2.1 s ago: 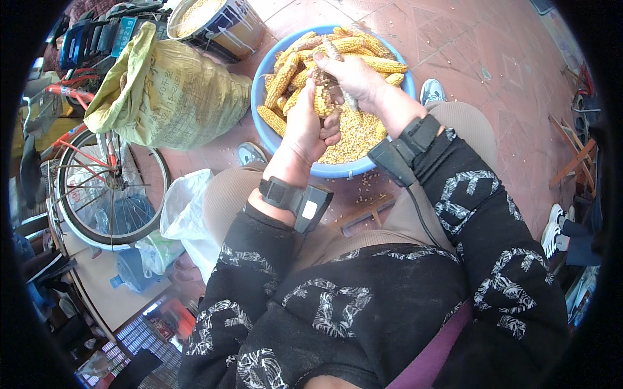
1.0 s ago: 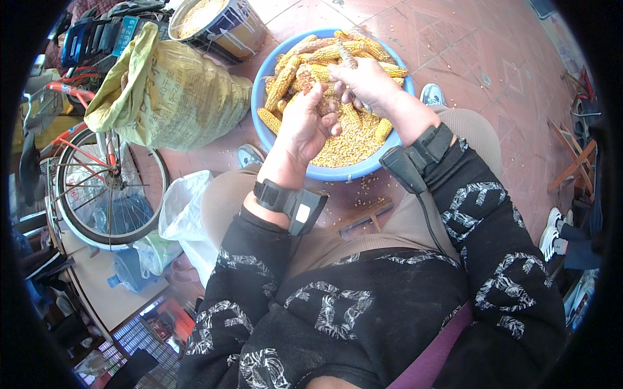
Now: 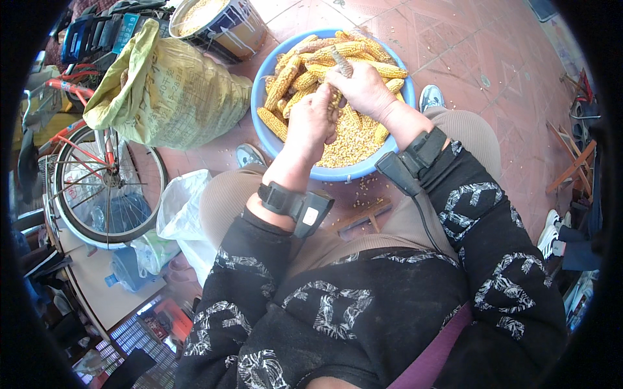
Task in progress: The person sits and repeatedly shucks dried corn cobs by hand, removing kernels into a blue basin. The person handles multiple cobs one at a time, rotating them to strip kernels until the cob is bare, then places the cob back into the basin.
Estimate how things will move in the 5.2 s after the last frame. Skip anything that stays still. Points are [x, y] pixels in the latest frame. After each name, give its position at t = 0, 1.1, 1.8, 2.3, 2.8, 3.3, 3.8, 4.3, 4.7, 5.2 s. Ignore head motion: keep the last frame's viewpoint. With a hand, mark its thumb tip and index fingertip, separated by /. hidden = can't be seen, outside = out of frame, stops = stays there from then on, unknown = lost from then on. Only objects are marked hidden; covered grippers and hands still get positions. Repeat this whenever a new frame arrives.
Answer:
left hand: [326, 87]/[337, 102] [350, 116]/[339, 113] [346, 111]/[329, 95] [350, 110]/[338, 106] [343, 108]/[330, 109] [349, 114]/[335, 114] [338, 97]/[329, 108] [325, 88]/[346, 106] [335, 96]/[329, 102] [341, 95]/[334, 104]
right hand: [328, 75]/[331, 79] [324, 80]/[331, 79] [330, 63]/[330, 79] [330, 66]/[330, 81] [333, 63]/[331, 80] [329, 75]/[337, 61] [333, 70]/[335, 83] [334, 63]/[336, 79] [330, 58]/[330, 76] [330, 63]/[345, 47]

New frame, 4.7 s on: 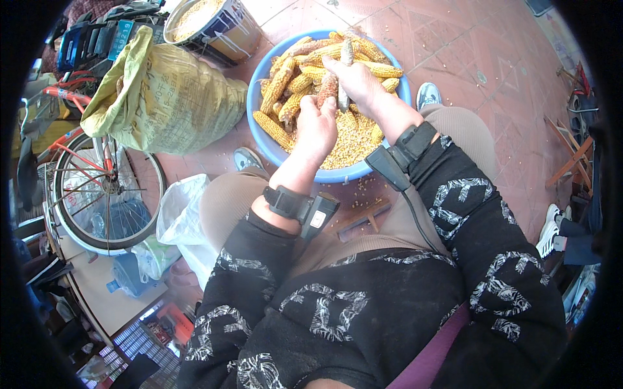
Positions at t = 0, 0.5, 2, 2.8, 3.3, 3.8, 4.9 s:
bare grey corn cob: [346, 71] [347, 64] [339, 71] [343, 68] [332, 76] [340, 72] [335, 74]
partly shelled reddish corn cob: [328, 91] [330, 92] [324, 94] [332, 97] [319, 97] [310, 92] [317, 87]
left hand: [329, 97]/[324, 104] [335, 96]/[329, 105] [325, 91]/[333, 99] [327, 91]/[339, 101] [307, 87]/[325, 91] [301, 89]/[322, 93] [314, 95]/[326, 101]
right hand: [324, 59]/[324, 78] [324, 64]/[338, 48] [315, 61]/[315, 74] [320, 63]/[324, 73] [312, 83]/[316, 90] [320, 80]/[319, 87] [323, 83]/[324, 83]

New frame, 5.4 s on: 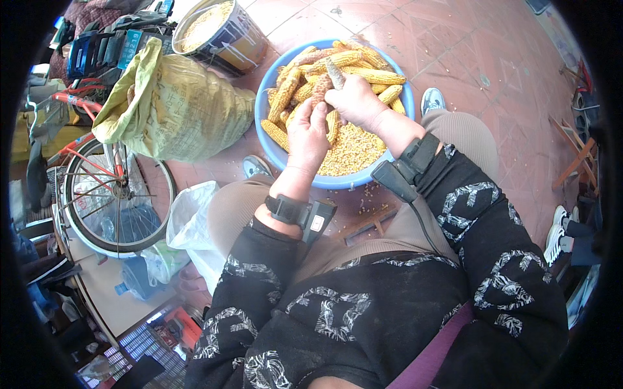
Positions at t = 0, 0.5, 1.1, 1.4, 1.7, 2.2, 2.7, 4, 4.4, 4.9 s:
bare grey corn cob: [338, 80] [340, 85] [348, 66] [367, 51] [365, 54] [371, 59] [369, 62] [355, 71] [356, 73] [360, 85]
partly shelled reddish corn cob: [319, 94] [305, 106] hidden hidden hidden hidden hidden hidden hidden hidden
full yellow corn cob: hidden hidden hidden hidden hidden hidden hidden [331, 108] [334, 117] [351, 130]
left hand: [323, 104]/[330, 108] [293, 103]/[315, 105] [187, 91]/[205, 90] [274, 129]/[275, 131] [291, 140]/[290, 138] [290, 127]/[285, 124] [291, 125]/[285, 121] [333, 115]/[345, 115] [321, 98]/[351, 115] [368, 134]/[361, 143]
right hand: [326, 94]/[325, 98] [327, 91]/[327, 96] [328, 72]/[332, 78] [339, 59]/[344, 61] [340, 68]/[345, 69] [347, 73]/[349, 76] [346, 74]/[348, 76] [336, 59]/[326, 72] [335, 63]/[327, 77] [336, 88]/[336, 97]

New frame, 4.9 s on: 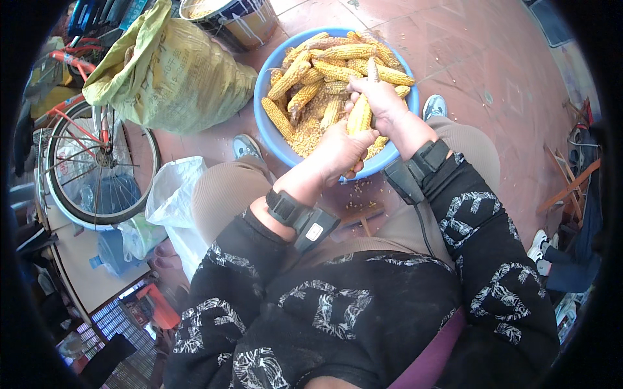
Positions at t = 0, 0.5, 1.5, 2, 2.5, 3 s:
bare grey corn cob: [374, 80] [368, 84] [353, 90] [345, 85] [352, 80] [340, 83]
full yellow corn cob: [358, 123] [354, 126] [347, 128] [342, 123] [334, 111] [336, 120]
left hand: [376, 130]/[367, 137] [367, 142]/[354, 126] [354, 142]/[341, 128] [349, 134]/[339, 123] [350, 128]/[344, 124] [344, 134]/[330, 114]
right hand: [349, 78]/[347, 87] [344, 89]/[343, 94] [337, 93]/[341, 98] [327, 93]/[333, 76] [326, 76]/[323, 78] [324, 90]/[334, 66]

